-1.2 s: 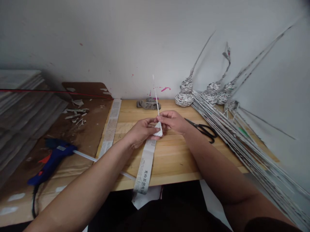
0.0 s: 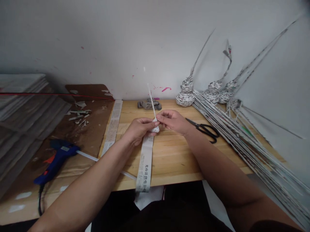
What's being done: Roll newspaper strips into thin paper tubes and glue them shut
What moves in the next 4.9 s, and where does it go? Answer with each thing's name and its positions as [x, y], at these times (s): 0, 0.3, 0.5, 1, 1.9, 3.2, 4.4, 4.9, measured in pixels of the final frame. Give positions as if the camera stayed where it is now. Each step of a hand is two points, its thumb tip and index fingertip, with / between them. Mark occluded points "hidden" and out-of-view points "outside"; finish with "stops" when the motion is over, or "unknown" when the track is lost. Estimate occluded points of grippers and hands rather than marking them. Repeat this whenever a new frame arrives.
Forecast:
newspaper strip rolled into a thin tube: [155, 128] [150, 127] [149, 127] [151, 127] [160, 130] [162, 129] [162, 128] [164, 128]
left hand: [162, 124]/[159, 123] [157, 116]/[154, 118] [157, 116]/[153, 118] [157, 117]/[153, 118] [166, 128]/[165, 129] [168, 133]/[167, 135] [168, 134]/[168, 135] [168, 135]/[168, 137]
right hand: [156, 117]/[156, 120] [154, 122]/[156, 122] [153, 123]/[156, 124] [153, 122]/[155, 124] [160, 116]/[156, 119] [160, 115]/[160, 118] [160, 113]/[160, 117] [162, 111]/[164, 116]

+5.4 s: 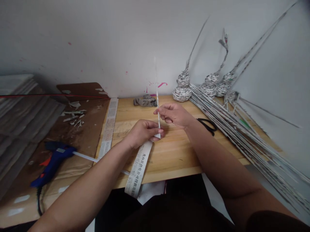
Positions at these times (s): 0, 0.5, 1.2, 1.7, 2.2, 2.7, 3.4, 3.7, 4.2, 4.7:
newspaper strip rolled into a thin tube: [159, 123] [159, 122] [160, 120] [159, 119] [159, 118] [158, 115] [159, 112] [157, 110] [158, 107] [159, 105]
right hand: [156, 110]/[158, 114] [155, 112]/[158, 115] [155, 112]/[161, 115] [156, 111]/[156, 116] [155, 114]/[160, 116] stops

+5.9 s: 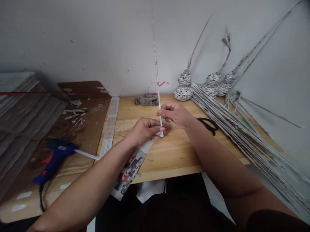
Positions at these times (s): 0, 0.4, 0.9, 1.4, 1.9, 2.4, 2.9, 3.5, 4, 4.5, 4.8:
newspaper strip rolled into a thin tube: [159, 101] [161, 97] [160, 94] [161, 95] [161, 90] [159, 87] [160, 88] [160, 81] [151, 79] [154, 80] [153, 75]
left hand: [167, 129]/[167, 130] [167, 128]/[167, 131] [167, 127]/[167, 130] [167, 127]/[167, 130] [168, 128]/[167, 129] [166, 126]/[167, 127] [166, 127]/[167, 128] [166, 126]/[167, 126] [163, 121]/[163, 122] [164, 123]/[163, 124] [164, 125]/[163, 127]
right hand: [157, 111]/[160, 115] [157, 113]/[160, 116] [157, 116]/[157, 118] [158, 113]/[161, 117] [159, 113]/[157, 118] [158, 110]/[157, 116] [157, 111]/[158, 115] [149, 107]/[151, 98] [149, 104]/[148, 102] [157, 109]/[152, 114] [154, 111]/[156, 114]

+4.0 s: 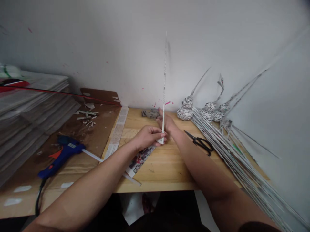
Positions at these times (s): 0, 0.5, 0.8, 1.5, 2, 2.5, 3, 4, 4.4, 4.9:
newspaper strip rolled into a thin tube: [164, 100] [166, 101] [166, 97] [171, 98] [174, 99] [168, 91] [161, 88] [174, 87] [184, 87] [181, 89]
left hand: [169, 135]/[167, 136] [169, 137]/[167, 138] [169, 139]/[167, 140] [168, 140]/[167, 142] [167, 140]/[167, 141] [169, 137]/[166, 137] [167, 133]/[164, 133] [166, 138]/[163, 139] [168, 140]/[163, 142] [169, 142]/[163, 143]
right hand: [156, 118]/[155, 117] [165, 124]/[159, 128] [162, 125]/[163, 128] [164, 123]/[165, 127] [166, 122]/[163, 126] [163, 128]/[158, 127] [161, 127]/[157, 126] [166, 119]/[166, 121] [171, 115]/[170, 118] [171, 115]/[168, 119]

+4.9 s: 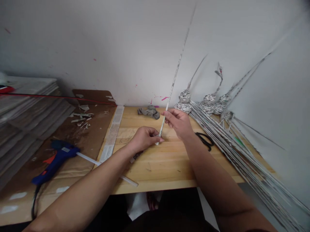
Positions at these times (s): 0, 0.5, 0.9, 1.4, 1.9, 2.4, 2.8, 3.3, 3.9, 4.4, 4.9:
newspaper strip rolled into a thin tube: [173, 82] [165, 82] [164, 80] [166, 78] [170, 80] [170, 82] [168, 81] [170, 80] [177, 81] [177, 80] [183, 82]
right hand: [164, 112]/[162, 115] [158, 118]/[156, 123] [157, 123]/[159, 125] [157, 122]/[156, 125] [160, 121]/[163, 124] [159, 122]/[159, 124] [159, 123]/[162, 126] [159, 123]/[161, 126] [162, 122]/[162, 123] [163, 121]/[165, 124] [164, 121]/[167, 122]

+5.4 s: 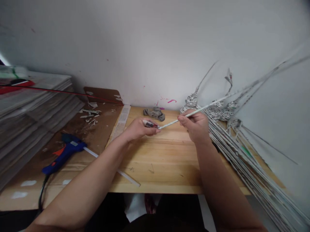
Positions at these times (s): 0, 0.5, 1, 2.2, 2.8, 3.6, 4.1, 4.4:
newspaper strip rolled into a thin tube: [213, 103] [191, 121] [167, 121] [162, 127] [157, 128] [167, 156] [169, 165] [168, 165]
left hand: [160, 131]/[157, 128] [146, 109]/[145, 110] [134, 105]/[134, 107] [136, 105]/[135, 107] [137, 105]/[137, 108] [144, 108]/[144, 110] [145, 110]/[146, 111] [146, 111]/[147, 112]
right hand: [177, 117]/[180, 119] [170, 114]/[170, 120] [164, 123]/[165, 118] [159, 128]/[159, 128] [155, 131]/[158, 136] [156, 135]/[154, 141] [151, 132]/[150, 140] [149, 131]/[151, 138]

